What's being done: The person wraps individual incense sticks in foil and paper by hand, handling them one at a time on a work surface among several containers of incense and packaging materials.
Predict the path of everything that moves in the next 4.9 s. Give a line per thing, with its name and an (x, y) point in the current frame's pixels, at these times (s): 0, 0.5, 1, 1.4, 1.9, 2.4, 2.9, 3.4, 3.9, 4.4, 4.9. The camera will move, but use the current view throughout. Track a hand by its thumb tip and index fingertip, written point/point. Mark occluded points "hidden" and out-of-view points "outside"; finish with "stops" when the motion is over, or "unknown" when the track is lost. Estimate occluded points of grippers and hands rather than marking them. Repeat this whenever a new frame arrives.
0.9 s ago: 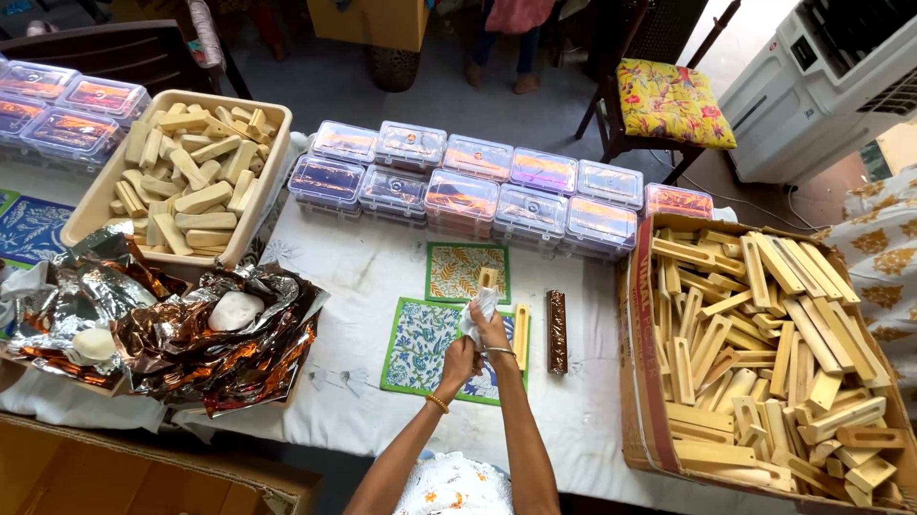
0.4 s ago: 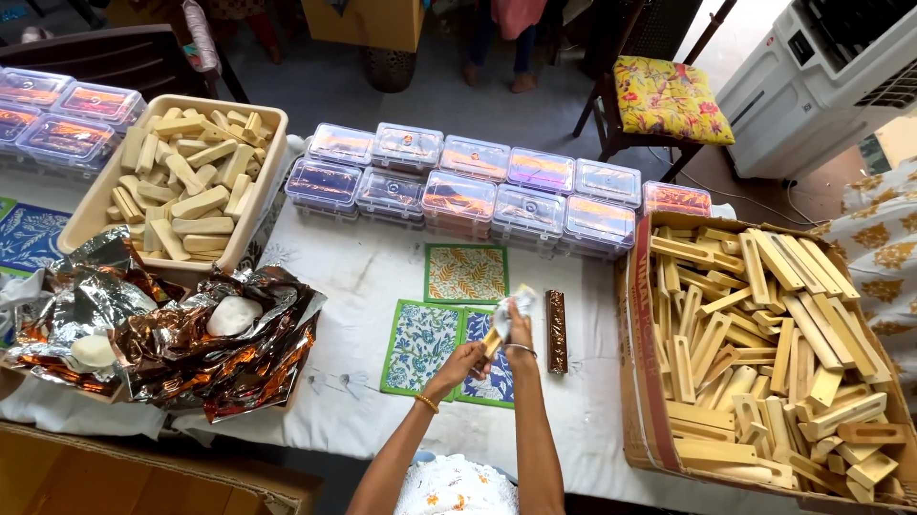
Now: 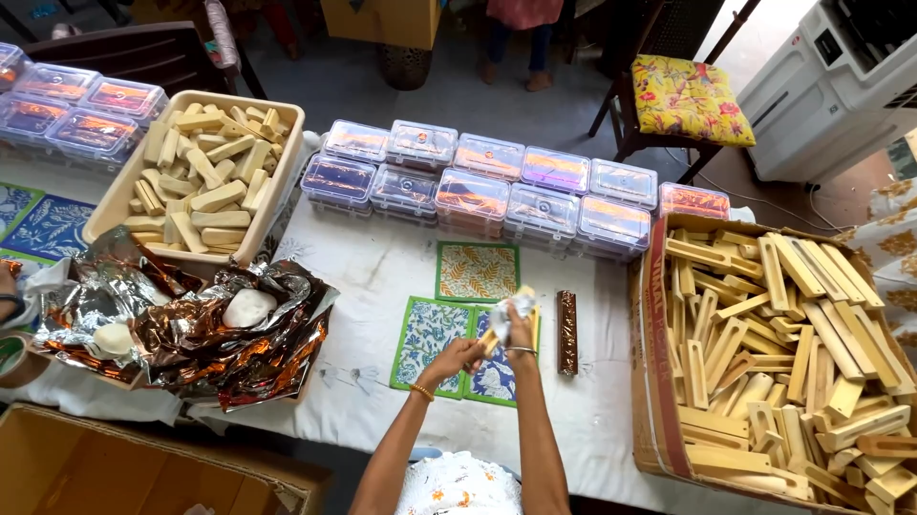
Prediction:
slotted wooden incense holder: (503, 323) (492, 315) (505, 342) (487, 312) (498, 326) (510, 344) (497, 320) (502, 332) (456, 354) (456, 349) (452, 342)
white wiping cloth: (509, 315) (489, 323) (520, 330) (483, 325) (501, 322) (536, 326) (497, 329) (503, 334) (473, 365) (480, 361) (462, 345)
left hand: (485, 343)/(487, 359) (477, 336)/(480, 352) (484, 353)/(484, 372) (477, 340)/(479, 354) (480, 342)/(489, 355) (483, 353)/(486, 374) (490, 347)/(483, 359) (492, 354)/(486, 369) (444, 322)/(445, 311) (438, 315)/(436, 308) (445, 312)/(437, 299)
right hand: (508, 303)/(503, 301) (490, 311)/(479, 318) (530, 311)/(521, 312) (479, 316)/(473, 325) (514, 307)/(498, 309) (545, 304)/(531, 309) (509, 309)/(488, 320) (518, 316)/(500, 317) (460, 379)/(460, 373) (463, 379)/(470, 364) (446, 357)/(455, 342)

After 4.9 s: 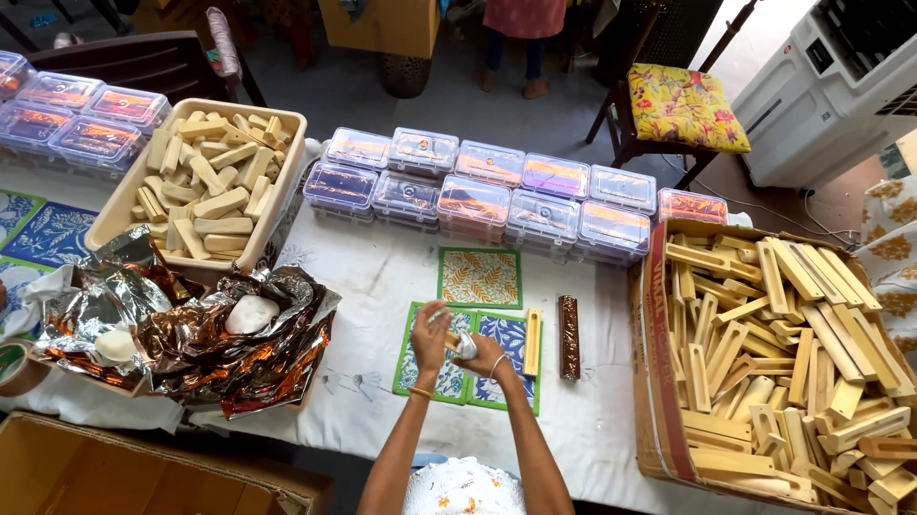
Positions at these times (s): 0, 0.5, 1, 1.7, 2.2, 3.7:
slotted wooden incense holder: (456, 343) (459, 344) (460, 348) (469, 357) (496, 353) (479, 341)
white wiping cloth: (466, 346) (466, 348) (466, 351) (483, 361) (526, 341) (468, 355)
left hand: (449, 313)/(440, 301) (460, 324)/(460, 317) (464, 329)/(463, 322) (455, 329)/(455, 326) (480, 363)/(476, 350) (465, 356)/(466, 345)
right hand: (451, 358)/(459, 344) (456, 363)/(464, 349) (457, 368)/(464, 356) (471, 382)/(479, 366) (508, 336)/(534, 337) (467, 349)/(475, 348)

